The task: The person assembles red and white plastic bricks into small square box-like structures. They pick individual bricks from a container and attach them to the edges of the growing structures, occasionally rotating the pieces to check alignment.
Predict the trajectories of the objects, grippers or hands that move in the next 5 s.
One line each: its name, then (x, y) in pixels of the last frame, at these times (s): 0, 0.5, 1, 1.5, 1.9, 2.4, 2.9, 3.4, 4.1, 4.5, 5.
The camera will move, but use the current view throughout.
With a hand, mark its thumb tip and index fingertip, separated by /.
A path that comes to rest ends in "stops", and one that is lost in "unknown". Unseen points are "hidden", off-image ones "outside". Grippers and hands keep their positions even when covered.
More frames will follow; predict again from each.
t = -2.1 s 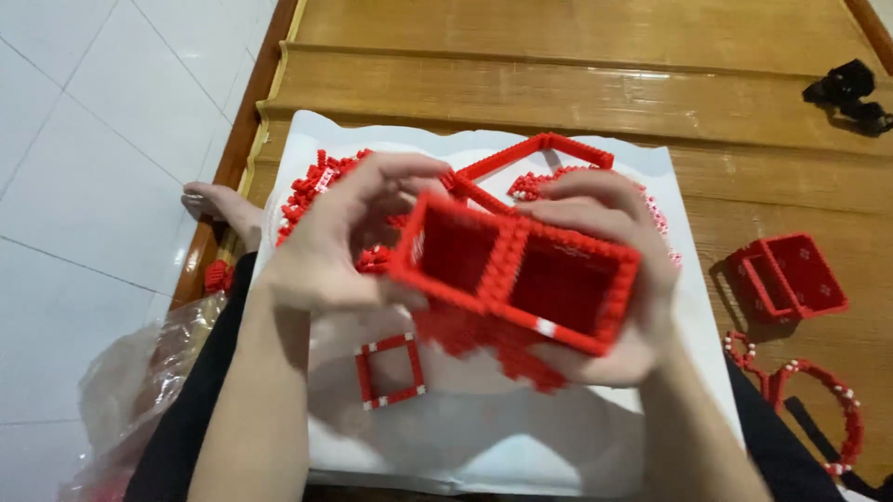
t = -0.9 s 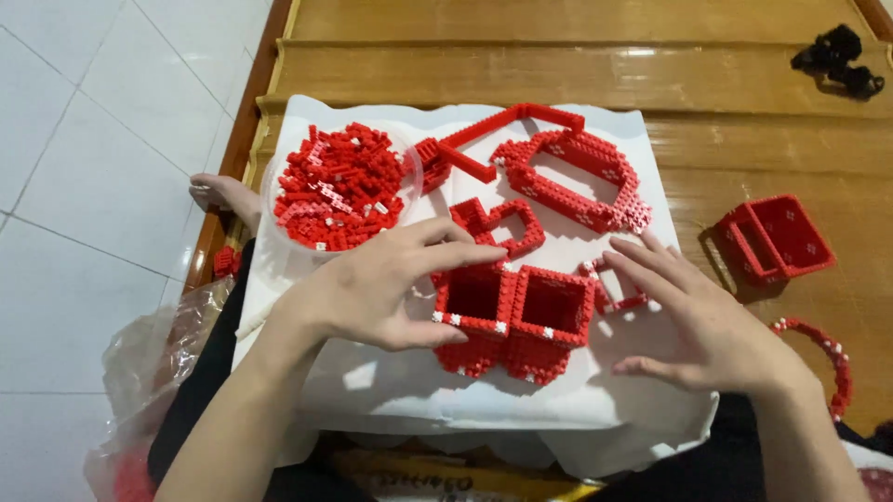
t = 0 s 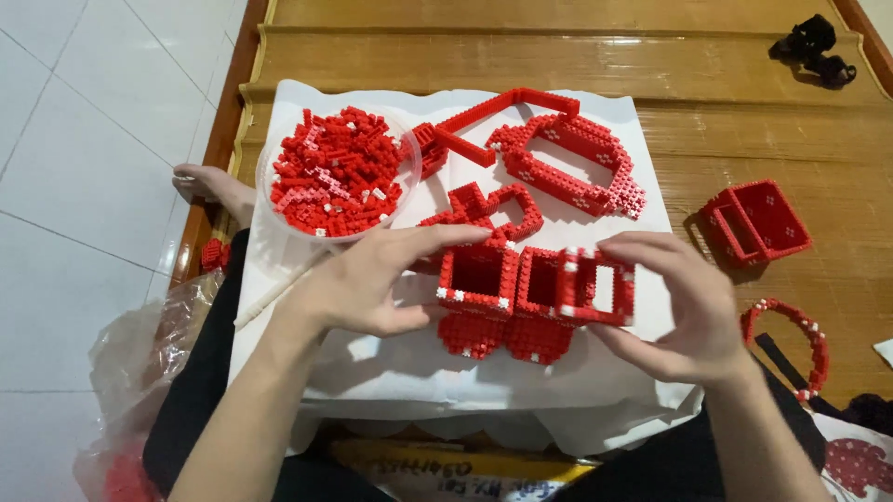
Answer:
red brick boot with white flowers: (474, 296) (474, 319) (510, 342) (550, 366) (561, 369) (512, 325) (422, 374) (421, 301) (456, 285) (456, 284) (459, 293)
thin red square frame with white corners: (477, 276) (465, 250) (491, 247) (531, 263) (549, 278) (503, 249) (416, 300) (413, 265) (456, 255) (456, 255) (362, 300)
thick red square brick frame: (596, 289) (660, 347) (660, 347) (660, 347) (660, 347) (660, 347) (660, 347) (660, 347) (612, 328) (607, 283) (616, 265)
left hand: (427, 309)/(484, 233) (433, 328)/(464, 222) (468, 351)/(486, 222) (503, 474)/(525, 268) (547, 476)/(560, 291) (473, 385)/(469, 259) (352, 334)/(393, 280) (405, 316)/(389, 279) (453, 322)/(440, 256) (449, 318)/(443, 254) (366, 335)/(348, 304)
right hand: (596, 322)/(614, 246) (576, 372)/(610, 240) (502, 401)/(529, 261) (616, 359)/(656, 303) (606, 342)/(630, 281) (502, 385)/(593, 321) (432, 446)/(540, 346) (633, 382)/(666, 238) (595, 346)/(645, 215) (588, 316)/(652, 173) (607, 306)/(628, 234)

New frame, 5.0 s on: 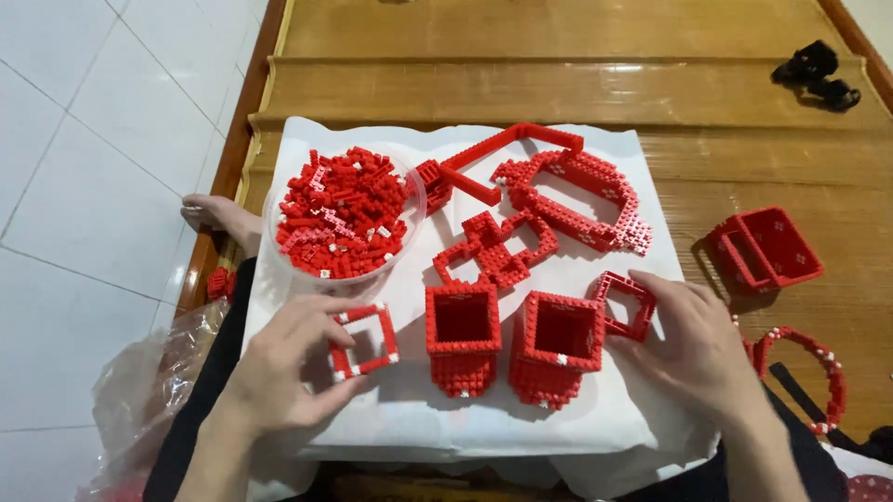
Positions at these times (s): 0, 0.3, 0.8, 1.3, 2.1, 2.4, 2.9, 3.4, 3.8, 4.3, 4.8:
small red brick piece: hidden hidden hidden hidden hidden hidden hidden hidden hidden (314, 136) (401, 166)
left hand: (366, 381)/(348, 350) (338, 293)/(346, 275) (354, 208)/(365, 217) (346, 190)/(376, 194) (315, 235)/(326, 213) (314, 219)/(318, 193) (287, 178)/(328, 187) (300, 163)/(337, 168) (377, 195)/(369, 202) (313, 143)/(318, 114) (407, 176)/(389, 160)
right hand: (612, 347)/(632, 272) (599, 414)/(589, 264) (551, 318)/(483, 216) (541, 176)/(522, 176) (395, 186)/(383, 169) (367, 194)/(364, 171) (381, 172)/(383, 159) (395, 169)/(391, 168) (377, 126)/(382, 102) (366, 179)/(348, 142) (409, 167)/(407, 162)

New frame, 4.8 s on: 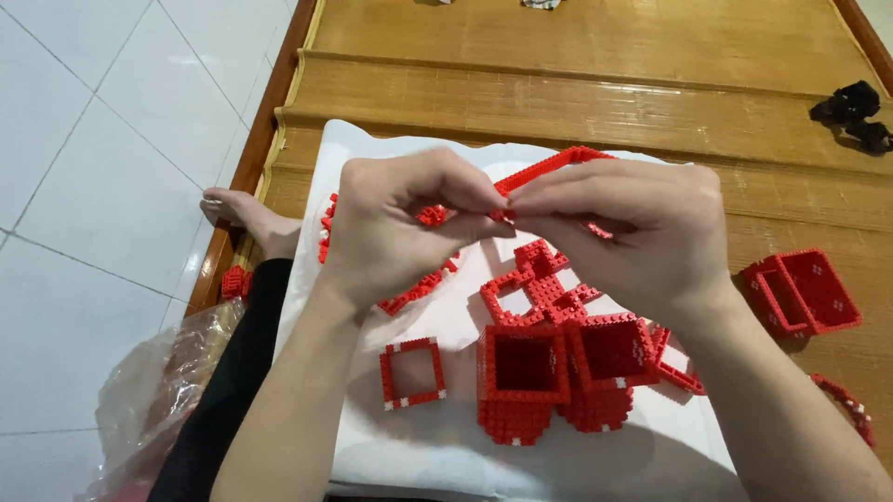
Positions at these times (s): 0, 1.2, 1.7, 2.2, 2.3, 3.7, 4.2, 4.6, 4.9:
small red brick piece: (505, 213) hidden (652, 377) (651, 381) (649, 382) hidden hidden hidden hidden
short red brick strip: hidden hidden hidden hidden hidden (533, 188) (537, 198) (494, 156) (490, 162)
left hand: (508, 224)/(496, 207) (407, 209)/(418, 211) (403, 190)/(422, 175) (409, 187)/(421, 172) (409, 188)/(421, 173) (511, 184)/(521, 175) (516, 202)/(517, 189) (480, 166)/(477, 145) (479, 175)/(472, 161)
right hand: (515, 217)/(517, 212) (644, 285)/(635, 263) (668, 391)/(654, 375) (652, 394)/(669, 379) (650, 401)/(666, 379) (546, 214)/(528, 186) (538, 199)/(540, 198) (511, 162)/(512, 150) (509, 150)/(506, 153)

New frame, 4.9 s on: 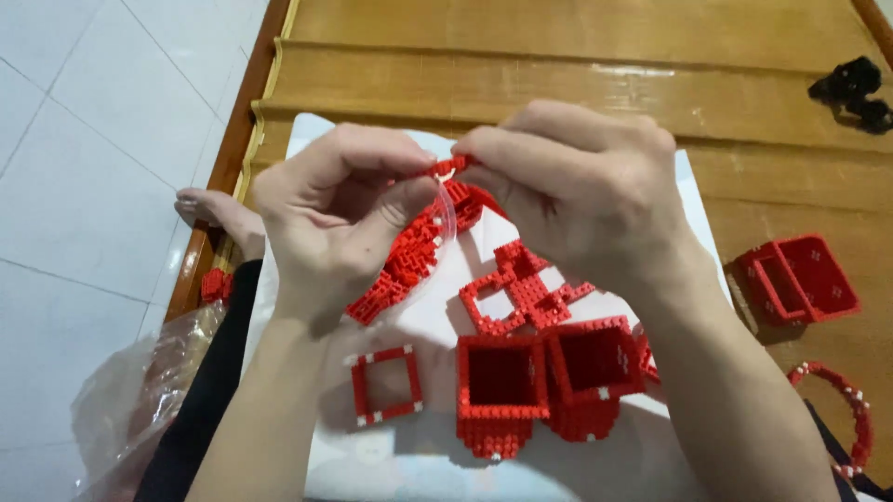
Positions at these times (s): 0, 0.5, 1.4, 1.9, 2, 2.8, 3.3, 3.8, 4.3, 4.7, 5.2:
short red brick strip: (446, 167) (422, 171) (422, 181) (427, 168) (434, 170) hidden hidden hidden hidden hidden hidden
left hand: (434, 182)/(425, 167) (391, 181)/(388, 174) (422, 206)/(381, 189) (420, 174)/(405, 162) (427, 184)/(409, 174) (356, 204)/(328, 217) (354, 226)/(359, 214) (304, 199)/(327, 180) (298, 195)/(326, 193) (307, 194)/(328, 194) (292, 186)/(347, 191)
right hand: (466, 154)/(465, 157) (440, 165)/(433, 150) (448, 165)/(440, 173) (439, 164)/(444, 160) (446, 160)/(449, 162) (402, 258)/(410, 249) (413, 224)/(413, 208) (371, 196)/(359, 188) (380, 203)/(376, 191) (394, 218)/(416, 203) (579, 412)/(500, 280)

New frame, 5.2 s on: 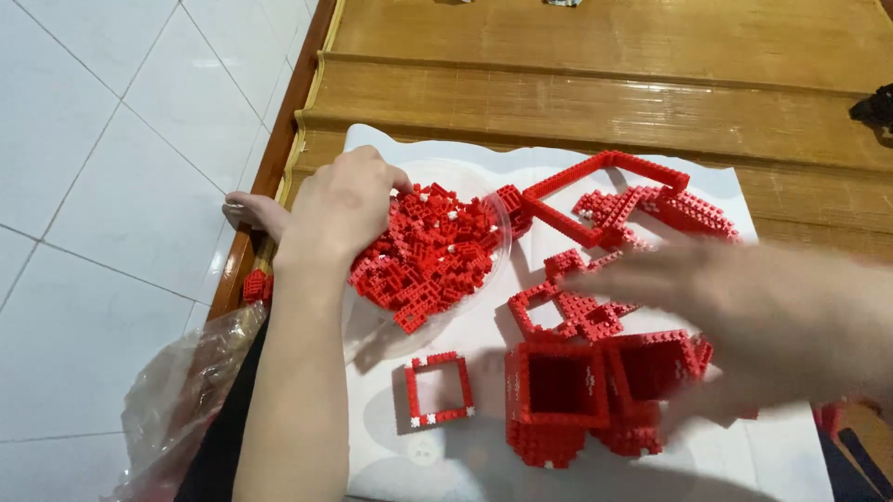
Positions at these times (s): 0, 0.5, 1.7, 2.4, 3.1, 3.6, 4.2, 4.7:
red brick boot with white flowers: (554, 400) (543, 384) (535, 380) stops
red brick boot with white flowers: (646, 388) (626, 400) (633, 411) stops
short red brick strip: hidden hidden (408, 220) (445, 212) (655, 330) (665, 275) hidden hidden
left hand: (361, 184)/(407, 191) (432, 200)/(447, 202) (363, 226)/(392, 222) (411, 221)/(397, 199) (639, 352)/(638, 329) (659, 274)/(657, 273) (360, 267)/(365, 262) (421, 208)/(421, 180)
right hand: (641, 413)/(561, 281) (571, 416)/(583, 325) (444, 214)/(444, 198) (444, 234)/(431, 187) (657, 341)/(661, 305) (676, 259)/(672, 251) (433, 240)/(462, 224) (497, 214)/(486, 154)

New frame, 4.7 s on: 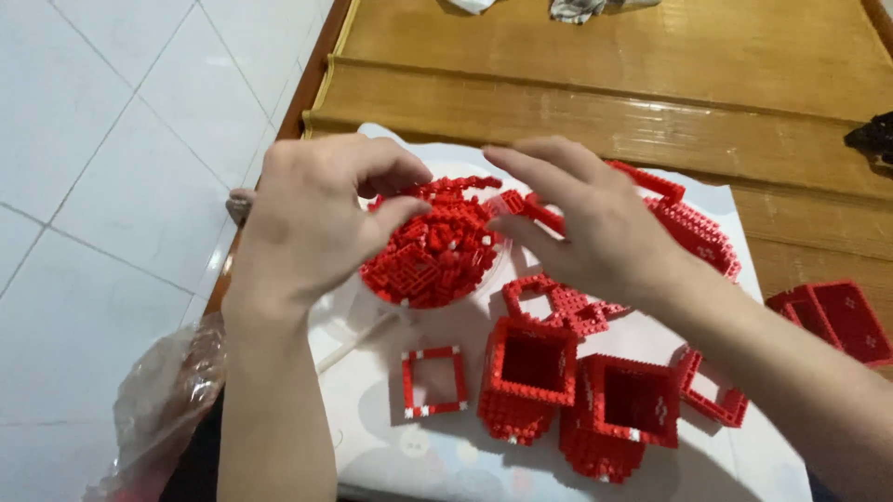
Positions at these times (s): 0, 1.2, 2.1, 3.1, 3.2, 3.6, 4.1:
red brick boot with white flowers: (621, 414) (621, 414) (621, 414) (621, 414) (621, 414) (638, 421) (707, 282)
short red brick strip: (460, 185) (454, 168) (457, 157) (568, 274) (582, 288) (640, 350) (690, 304)
left hand: (425, 212)/(425, 185) (446, 179)/(426, 165) (446, 167)/(439, 154) (485, 282)/(495, 284) (551, 317)/(568, 321) (641, 369)/(668, 347) (677, 319)/(684, 287)
right hand: (496, 222)/(488, 164) (456, 174)/(462, 152) (471, 161)/(473, 150) (691, 500)/(666, 306) outside/(662, 343) (651, 478)/(654, 365) (644, 366)/(741, 244)

